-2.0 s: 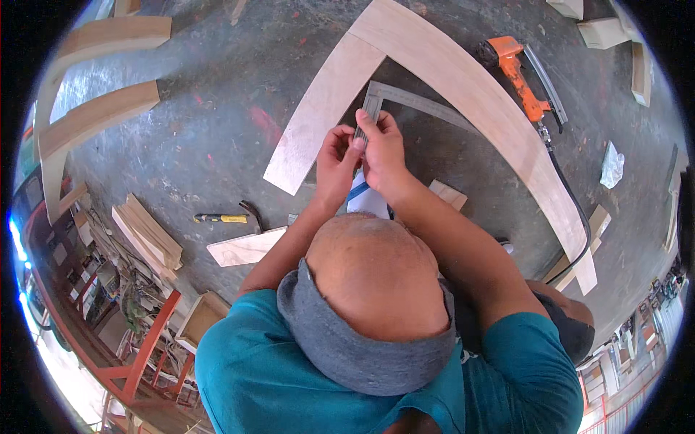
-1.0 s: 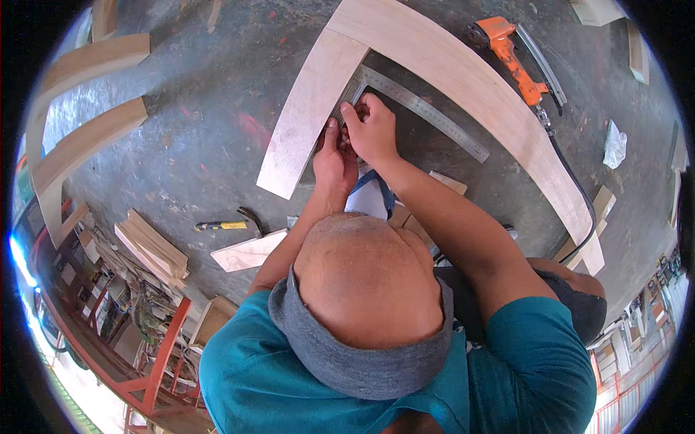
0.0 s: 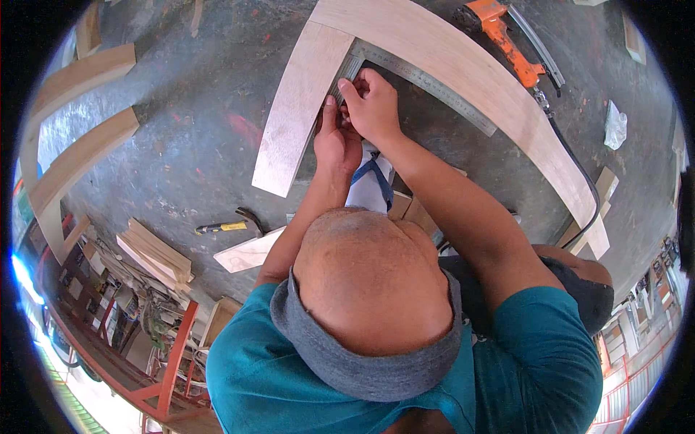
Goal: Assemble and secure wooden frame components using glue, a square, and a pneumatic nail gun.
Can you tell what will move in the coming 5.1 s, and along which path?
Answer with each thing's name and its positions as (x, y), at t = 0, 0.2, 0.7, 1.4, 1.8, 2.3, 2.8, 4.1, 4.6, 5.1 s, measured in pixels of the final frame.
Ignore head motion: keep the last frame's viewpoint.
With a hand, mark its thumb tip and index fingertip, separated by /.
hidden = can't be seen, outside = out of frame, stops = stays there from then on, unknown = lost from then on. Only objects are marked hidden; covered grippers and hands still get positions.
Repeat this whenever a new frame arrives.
left hand: (324, 104)/(341, 93) (324, 104)/(342, 92) (325, 103)/(342, 93) (330, 102)/(338, 94) (345, 126)/(334, 113) (344, 111)/(319, 66) (342, 110)/(323, 70) (341, 108)/(320, 70) (340, 105)/(321, 69) (339, 106)/(336, 74)

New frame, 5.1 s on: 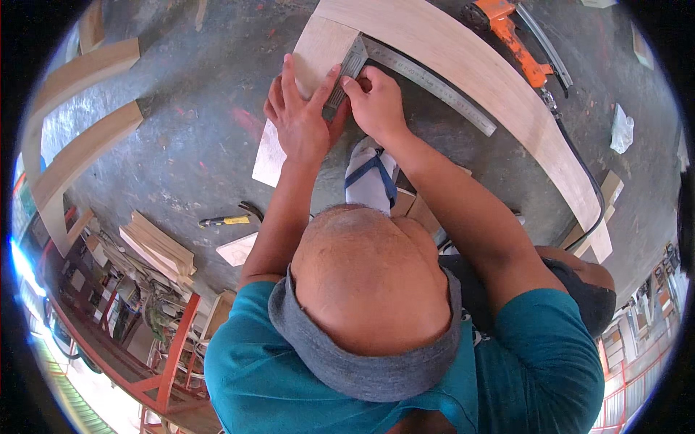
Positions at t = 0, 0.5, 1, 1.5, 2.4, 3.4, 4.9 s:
orange pneumatic nail gun: (517, 41) (517, 41) (517, 41) (517, 41) (518, 4) (395, 10) outside
right hand: (344, 79)/(354, 85) (347, 76)/(356, 83) (347, 76)/(358, 79) (347, 76)/(361, 80) (513, 14)/(529, 6) (401, 23)/(433, 18) outside

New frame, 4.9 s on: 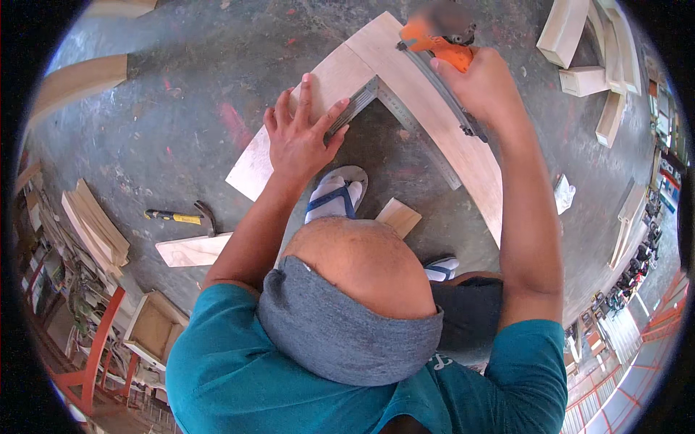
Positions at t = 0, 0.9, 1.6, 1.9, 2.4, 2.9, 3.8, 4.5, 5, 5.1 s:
orange pneumatic nail gun: (443, 52) (422, 40) (397, 51) (401, 57) (412, 59) (423, 51) (532, 124) (596, 196) (581, 199) (567, 176)
left hand: (341, 128)/(347, 101) (342, 127)/(348, 100) (342, 124)/(349, 99) (342, 124)/(347, 98) (343, 125)/(348, 99) (343, 124)/(348, 99) (344, 125)/(347, 97) (438, 240)/(449, 231) (437, 182)/(445, 181) (423, 189)/(429, 187)
right hand: (441, 62)/(453, 59) (411, 47)/(432, 46) (387, 64)/(414, 61) (393, 68)/(418, 65) (401, 70)/(424, 71) (411, 60)/(434, 59) (527, 113)/(522, 116) (605, 180)/(583, 158) (574, 195)/(568, 188) (563, 180)/(558, 176)

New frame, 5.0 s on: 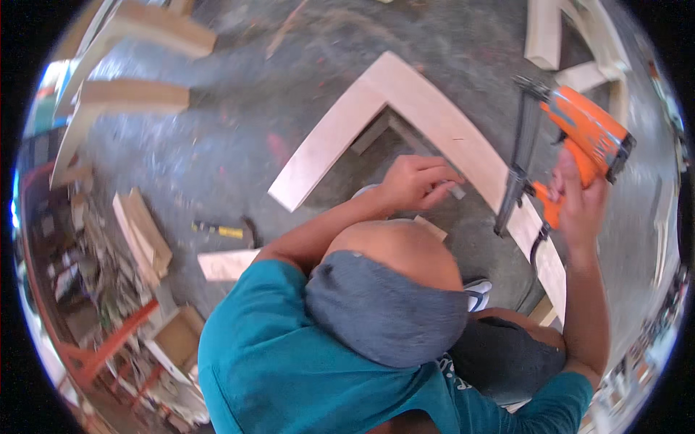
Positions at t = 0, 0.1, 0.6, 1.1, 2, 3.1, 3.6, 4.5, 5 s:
orange pneumatic nail gun: (565, 146) (550, 136) (551, 136) (541, 132) (564, 138) (543, 176) (556, 177) stops
strip of silver nails: hidden hidden (287, 246) (294, 248) hidden (493, 141) (526, 141) (532, 151) (534, 140)
left hand: (445, 184)/(452, 182) (435, 194)/(441, 191) (326, 244)/(325, 238) (295, 256)/(290, 251) (292, 155)/(299, 143) (509, 139)/(498, 136) (533, 133)/(521, 128) (538, 148)/(522, 134) (544, 137)/(517, 138)
right hand: (562, 151)/(557, 150) (551, 145)/(549, 148) (545, 138)/(549, 141) (539, 135)/(547, 139) (564, 127)/(557, 134) (546, 163)/(538, 174) (563, 167)/(553, 173) (568, 167)/(555, 169) (578, 172)/(560, 170)

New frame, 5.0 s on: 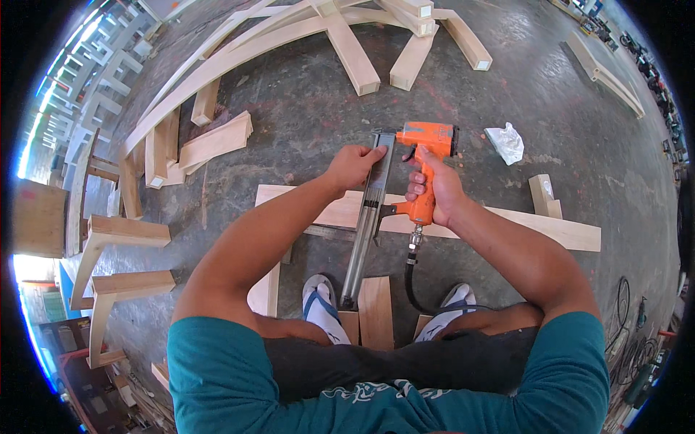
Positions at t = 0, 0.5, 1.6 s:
orange pneumatic nail gun: (414, 168) (474, 124) (453, 124)
strip of silver nails: (381, 158) (455, 91) (436, 87)
left hand: (385, 150)/(376, 167) (317, 108)/(342, 122) (311, 118)/(330, 127)
right hand: (423, 146)/(409, 161) (500, 113)/(479, 115) (476, 111)/(455, 114)

